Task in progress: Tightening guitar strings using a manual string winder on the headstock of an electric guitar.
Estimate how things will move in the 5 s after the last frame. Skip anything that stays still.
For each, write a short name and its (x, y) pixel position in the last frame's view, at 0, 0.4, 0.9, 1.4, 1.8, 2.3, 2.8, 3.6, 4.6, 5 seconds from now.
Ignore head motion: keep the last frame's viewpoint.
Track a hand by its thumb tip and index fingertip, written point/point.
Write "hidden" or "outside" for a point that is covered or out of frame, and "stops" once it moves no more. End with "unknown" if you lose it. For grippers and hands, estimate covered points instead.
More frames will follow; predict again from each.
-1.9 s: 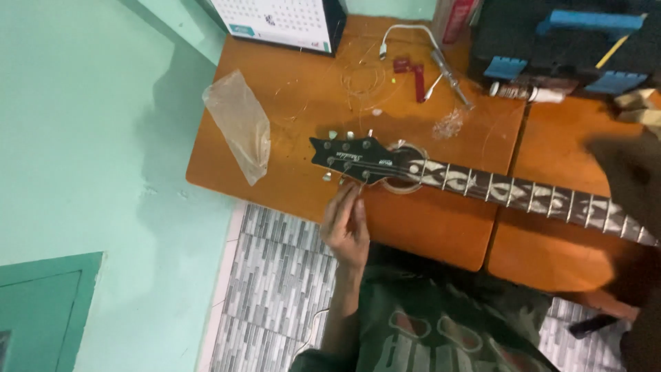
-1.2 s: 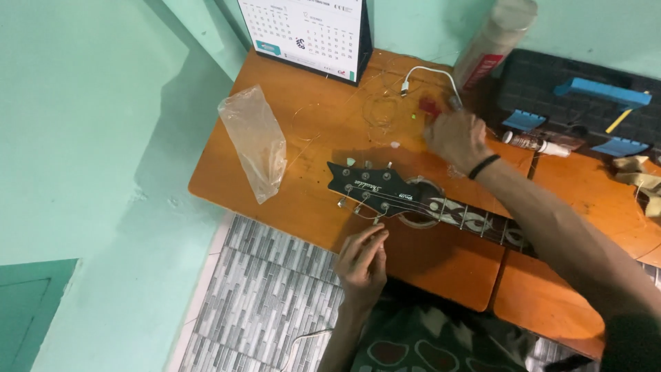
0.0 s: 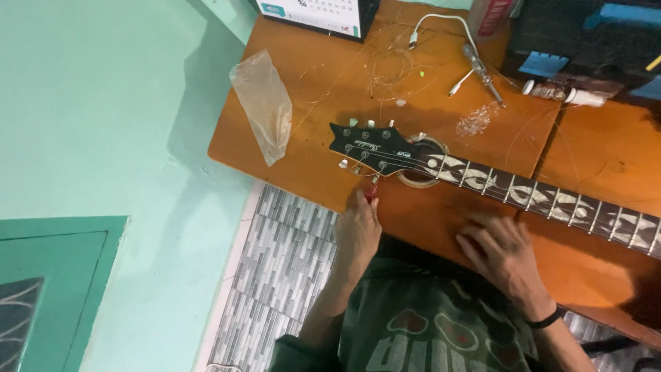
red string winder: (371, 192) (374, 186) (416, 194) (381, 209) (355, 221) (355, 205) (370, 196) (374, 190) stops
left hand: (375, 197)/(366, 196) (371, 198)/(368, 190) (411, 190)/(421, 175) (353, 189)/(362, 182) (358, 221)/(358, 213) (366, 207)/(362, 200) (375, 196)/(369, 183) (377, 203)/(390, 206) (356, 194)/(373, 200) (368, 199)/(384, 213)
right hand: (455, 238)/(464, 228) (479, 189)/(473, 147) (505, 185)/(477, 150) (495, 183)/(470, 154) (472, 199)/(475, 156) (489, 207)/(495, 178) (487, 201)/(495, 175) (485, 205)/(495, 171) (490, 203)/(517, 162) (493, 202)/(518, 160)

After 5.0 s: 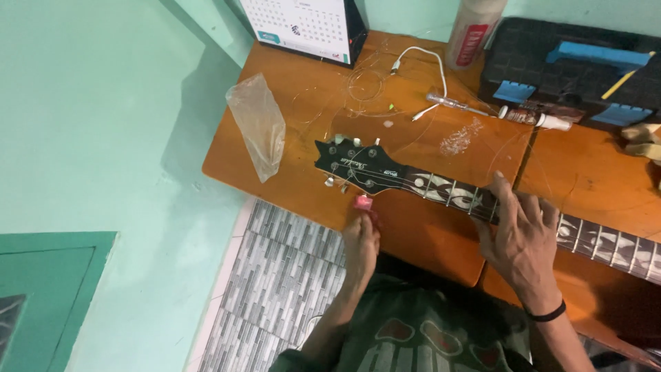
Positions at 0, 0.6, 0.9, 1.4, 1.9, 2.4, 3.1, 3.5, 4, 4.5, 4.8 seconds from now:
red string winder: (365, 207) (361, 207) (364, 209) (364, 206) (369, 209) (366, 205) (336, 204) (344, 195) (345, 196) (336, 188) (343, 193)
left hand: (361, 215)/(376, 228) (351, 210)/(367, 214) (356, 215)/(369, 214) (365, 218)/(381, 221) (360, 215)/(373, 220) (366, 214)/(377, 225) (329, 206)/(346, 208) (338, 198)/(352, 205) (338, 201)/(349, 220) (323, 193)/(336, 202) (332, 198)/(343, 215)
right hand: (478, 218)/(498, 178) (484, 220)/(498, 179) (490, 221)/(502, 178) (489, 221)/(499, 179) (486, 219)/(503, 179) (487, 220)/(497, 180) (490, 213)/(483, 182) (490, 210)/(481, 180) (496, 211)/(481, 182) (501, 213)/(481, 180) (496, 209)/(481, 184)

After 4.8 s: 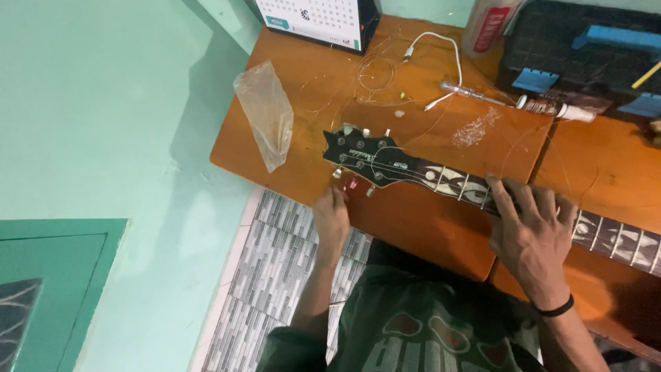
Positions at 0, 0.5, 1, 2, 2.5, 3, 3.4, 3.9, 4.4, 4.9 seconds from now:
red string winder: (349, 185) (347, 186) (343, 180) (359, 186) (356, 184) (329, 200) (336, 161) (323, 124) (329, 123) (364, 133)
left hand: (337, 190)/(348, 207) (340, 192)/(351, 203) (327, 184)/(339, 192) (354, 197)/(362, 199) (361, 200)/(368, 205) (340, 199)/(335, 195) (335, 154)/(334, 152) (345, 141)/(333, 135) (345, 136)/(340, 136) (357, 151)/(359, 143)
right hand: (507, 203)/(493, 177) (510, 207)/(492, 175) (505, 202)/(492, 172) (513, 205)/(494, 170) (507, 203)/(493, 171) (512, 204)/(494, 172) (513, 204)/(493, 172) (513, 205)/(494, 171) (507, 200)/(491, 171) (487, 205)/(500, 167)

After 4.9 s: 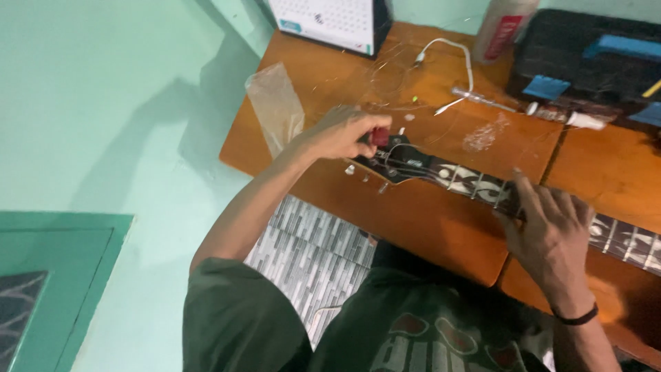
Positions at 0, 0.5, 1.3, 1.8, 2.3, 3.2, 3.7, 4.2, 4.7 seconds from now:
red string winder: (379, 136) (343, 124) (343, 202) (353, 201) (346, 197) (342, 185) (350, 187) (343, 183) (344, 178)
left hand: (371, 154)/(373, 145) (356, 137)/(351, 130) (336, 194)/(356, 207) (353, 195)/(370, 212) (350, 197)/(362, 209) (342, 190)/(345, 191) (348, 191)/(354, 205) (333, 188)/(339, 202) (333, 178)/(345, 195)
right hand: (500, 211)/(516, 173) (501, 219)/(520, 172) (502, 212)/(505, 186) (501, 220)/(505, 191) (499, 218)/(504, 189) (505, 215)/(504, 188) (507, 216)/(504, 189) (511, 218)/(503, 190) (516, 218)/(504, 187)

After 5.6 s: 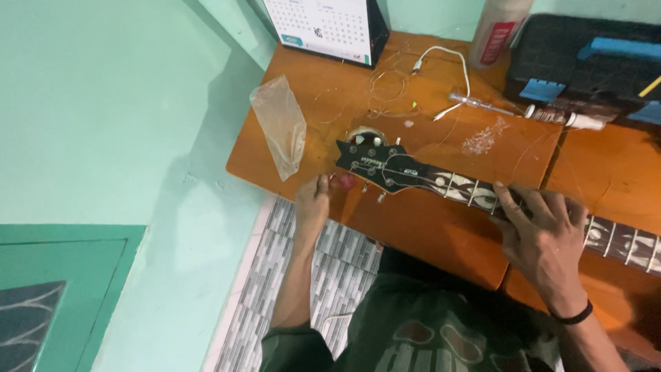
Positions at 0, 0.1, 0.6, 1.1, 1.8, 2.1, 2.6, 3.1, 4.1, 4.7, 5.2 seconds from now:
red string winder: (342, 181) (348, 192) (344, 187) (341, 183) (351, 189) (351, 189) (352, 189) (324, 224) (329, 126) stops
left hand: (326, 177)/(339, 192) (340, 186)/(351, 202) (334, 191)/(344, 204) (330, 184)/(341, 194) (350, 200)/(357, 211) (344, 191)/(353, 201) (354, 200)/(361, 206) (312, 230)/(321, 236) (317, 130)/(313, 116) (377, 165)/(391, 151) (360, 178)/(365, 177)
right hand: (511, 214)/(498, 186) (508, 213)/(500, 185) (507, 214)/(501, 182) (504, 214)/(500, 185) (507, 216)/(501, 184) (504, 216)/(500, 185) (503, 215)/(500, 185) (499, 213)/(503, 184) (492, 224)/(498, 209) (486, 207)/(494, 210) (472, 211)/(483, 203)

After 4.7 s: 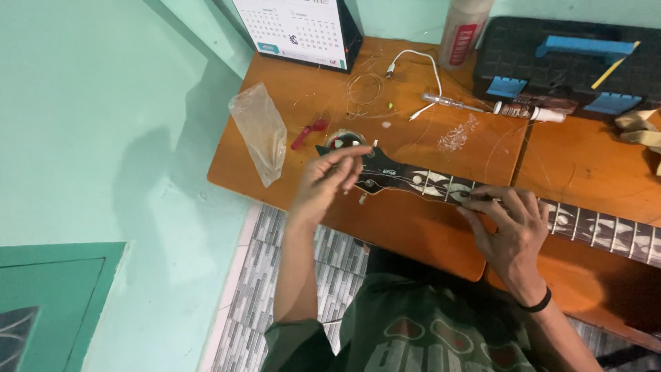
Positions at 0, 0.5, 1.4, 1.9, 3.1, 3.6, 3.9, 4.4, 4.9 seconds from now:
thin metal guitar string: hidden (393, 177) (438, 207) (375, 181) (387, 175) (402, 226) (400, 221) (405, 212) (411, 219)
left hand: (355, 167)/(368, 153) (340, 181)/(346, 179) (379, 180)/(383, 176) (349, 182)/(345, 187) (368, 182)/(362, 186) (389, 213)/(407, 204) (388, 221)/(398, 208) (372, 228)/(399, 203) (399, 206)/(405, 224)
right hand: (461, 201)/(468, 204) (449, 206)/(458, 198) (469, 215)/(450, 216) (384, 197)/(392, 181) (412, 180)/(413, 184) (409, 225)/(407, 225) (403, 226)/(395, 221) (413, 222)/(408, 220) (411, 227)/(411, 231)

